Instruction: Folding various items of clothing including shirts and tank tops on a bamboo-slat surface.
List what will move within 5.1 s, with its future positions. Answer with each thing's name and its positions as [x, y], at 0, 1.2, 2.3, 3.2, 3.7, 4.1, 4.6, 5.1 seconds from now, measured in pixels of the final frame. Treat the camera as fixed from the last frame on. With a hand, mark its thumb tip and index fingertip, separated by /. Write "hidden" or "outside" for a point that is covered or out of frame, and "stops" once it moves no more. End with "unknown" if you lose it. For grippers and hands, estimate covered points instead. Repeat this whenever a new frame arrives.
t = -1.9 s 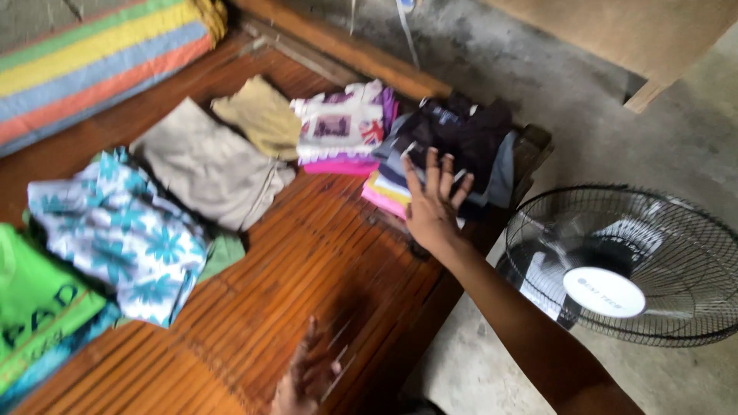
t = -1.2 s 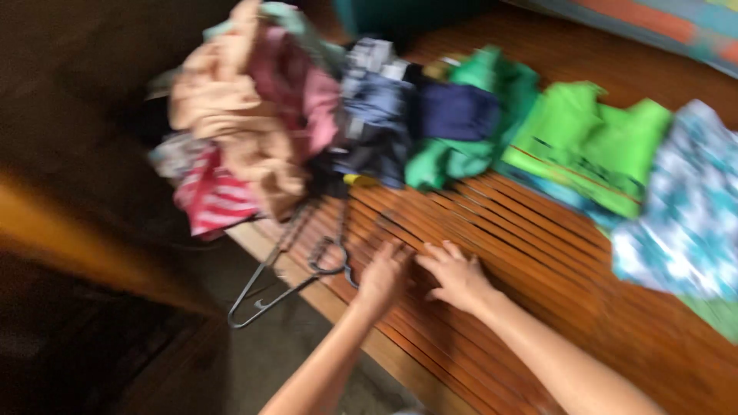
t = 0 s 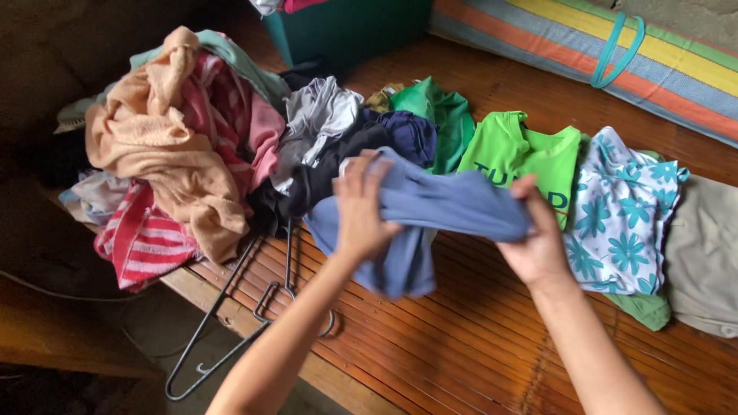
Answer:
blue camisole: [409, 213] [484, 312] [574, 345] [608, 379] [580, 318] [619, 359] [617, 352] [573, 314]
black tank top: [323, 173] [415, 227] [402, 201] stops
left hand: [405, 224]/[388, 165] [373, 286]/[373, 230] [553, 393]/[536, 370] [629, 402]/[658, 337] [472, 252]/[485, 217] [475, 275]/[486, 231] [482, 236]/[503, 193] [442, 326]/[447, 296]
right hand: [533, 189]/[519, 202] [492, 300]/[484, 287] outside [605, 363]/[624, 322] outside/[732, 332] outside outside outside/[710, 404]

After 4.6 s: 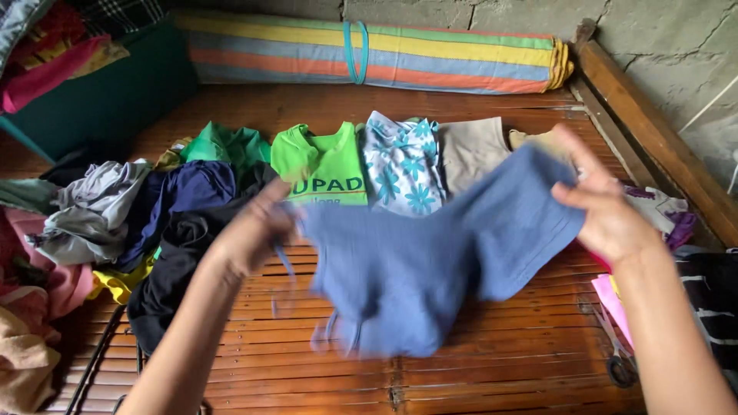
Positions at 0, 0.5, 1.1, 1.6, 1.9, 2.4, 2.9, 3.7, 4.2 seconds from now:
blue camisole: [427, 259] [403, 247] [428, 282] [427, 267] [424, 298] [415, 282] [404, 294] [421, 170] [455, 196]
left hand: [294, 216]/[301, 172] [313, 313]/[310, 284] [361, 288]/[353, 283] [352, 264]/[331, 248] [335, 363]/[336, 357] [327, 270]/[318, 274] [334, 293]/[318, 293] [297, 90]/[287, 61] [321, 70]/[309, 76]
right hand: [550, 199]/[555, 130] [525, 306]/[512, 264] [515, 353]/[518, 355] [519, 347]/[519, 340] [518, 379]/[516, 361] [496, 306]/[498, 271] [478, 294]/[473, 282] [624, 107]/[631, 91] [611, 83]/[611, 73]

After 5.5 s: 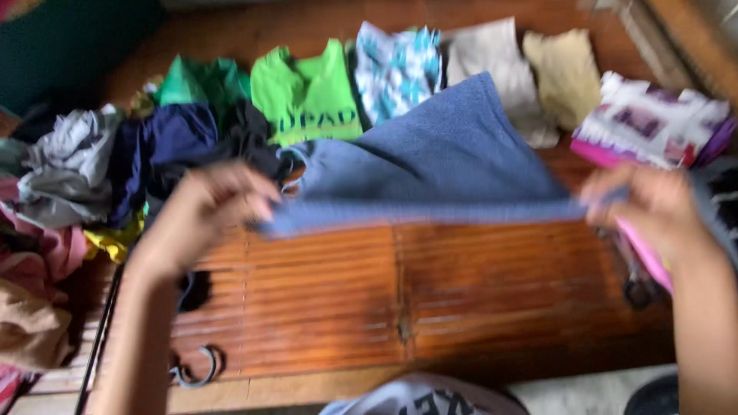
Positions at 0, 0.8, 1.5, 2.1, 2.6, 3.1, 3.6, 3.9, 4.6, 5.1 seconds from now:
blue camisole: [427, 167] [409, 234] [406, 238] [401, 242] [393, 250] [399, 249] [404, 259] [410, 261] [404, 269] [450, 263]
left hand: [272, 205]/[278, 198] [339, 247]/[337, 241] [325, 264]/[320, 250] [357, 265]/[357, 236] [345, 252]/[329, 217] [309, 202]/[307, 195] [307, 248]/[318, 241] [331, 268]/[335, 246] [366, 295]/[348, 240] [363, 298]/[347, 239]
right hand: [595, 213]/[593, 202] [500, 237]/[504, 233] [508, 239]/[511, 232] [477, 242]/[477, 223] [455, 223]/[454, 200] [478, 175]/[482, 168] [505, 242]/[504, 240] [502, 254]/[495, 243] [474, 264]/[515, 244] [534, 249]/[524, 241]

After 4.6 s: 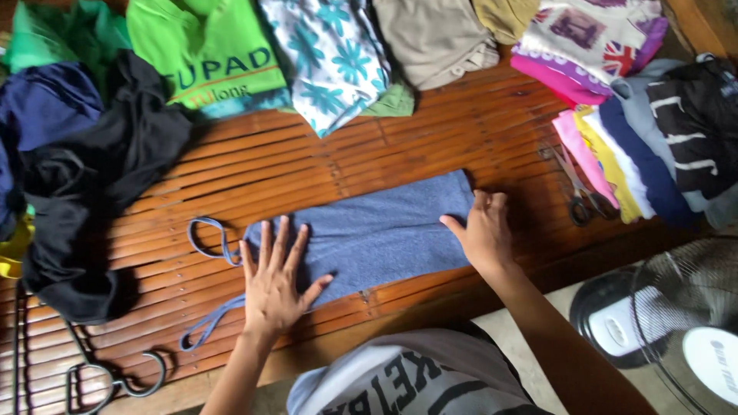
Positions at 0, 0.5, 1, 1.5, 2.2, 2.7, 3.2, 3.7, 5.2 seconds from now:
blue camisole: [369, 240] [417, 226] [426, 229] [429, 228] [420, 236] [447, 229] [427, 229] [419, 231] [382, 228]
left hand: [332, 279]/[301, 223] [329, 282]/[299, 221] [243, 290]/[240, 239] [240, 265]/[241, 237] [354, 249]/[364, 229] [434, 242]/[426, 199] [384, 256]/[382, 209] [388, 276]/[377, 214] [375, 246]/[323, 209]
right hand: [441, 220]/[479, 191] [500, 198]/[489, 189] [515, 207]/[515, 186] [513, 209]/[514, 194] [507, 206]/[504, 198] [517, 205]/[522, 195] [511, 219]/[497, 197] [476, 225]/[495, 159] [394, 230]/[392, 196]

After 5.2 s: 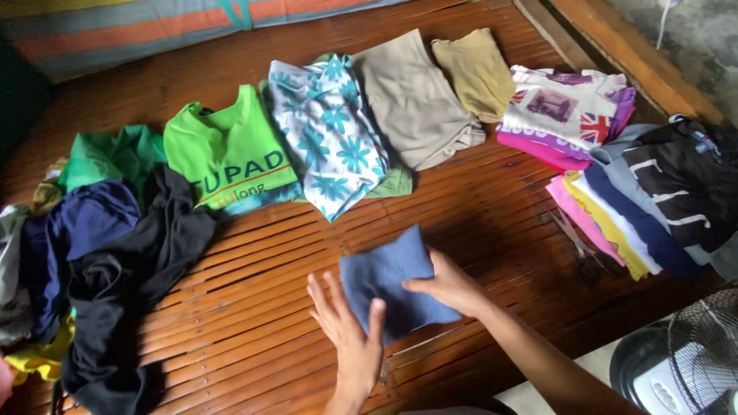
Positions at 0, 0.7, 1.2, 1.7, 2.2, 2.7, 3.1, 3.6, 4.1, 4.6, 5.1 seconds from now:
blue camisole: [392, 286] [449, 294] [549, 144] [567, 95] [565, 108] [563, 134] [558, 185] stops
black tank top: [133, 271] [133, 271] [133, 271] [133, 271] [133, 271] [193, 249] [295, 345] [373, 306] [460, 302] [370, 285] [314, 281]
left hand: [385, 303]/[335, 272] [378, 231]/[437, 241] [468, 121]/[523, 150] [464, 153]/[474, 161] [268, 260]/[234, 229] [193, 280]/[171, 256] [220, 256]/[253, 226] [330, 267]/[322, 217] [571, 345]/[590, 321] [409, 293]/[395, 230] [111, 295]/[159, 270]
right hand: [402, 286]/[397, 255] [451, 253]/[460, 215] [539, 122]/[553, 118] [520, 118]/[537, 82] [304, 245]/[292, 234] [269, 271]/[259, 260] [371, 219]/[368, 222] [433, 256]/[428, 238] [399, 297]/[395, 279] [410, 252]/[378, 227] [392, 214]/[361, 214]

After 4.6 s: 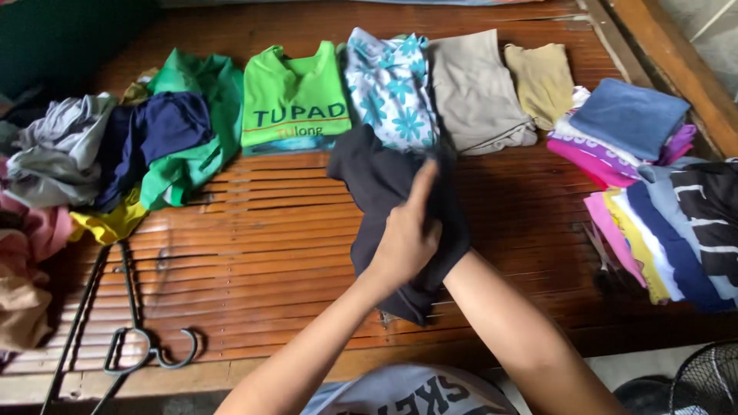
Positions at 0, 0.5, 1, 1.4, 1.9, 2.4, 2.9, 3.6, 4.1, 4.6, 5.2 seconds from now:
black tank top: [398, 207] [348, 191] [411, 191] [386, 226] [383, 227] [420, 200] [412, 218] [374, 218] [397, 254] [392, 252] [453, 53]
left hand: [429, 226]/[432, 162] [181, 157]/[216, 157] [368, 252]/[371, 247] [291, 204]/[306, 174] [253, 225]/[276, 206] [275, 184]/[293, 196] [357, 281]/[342, 277] [119, 213]/[198, 181] [202, 222]/[191, 216] [333, 215]/[326, 212] outside
right hand: [437, 195]/[412, 170] [432, 151]/[402, 149] [431, 207]/[433, 192] [496, 194]/[456, 187] [500, 211]/[488, 199] [501, 151]/[469, 170] [518, 280]/[501, 245] [558, 188]/[535, 172] [504, 230]/[498, 213] [502, 219]/[501, 203] outside

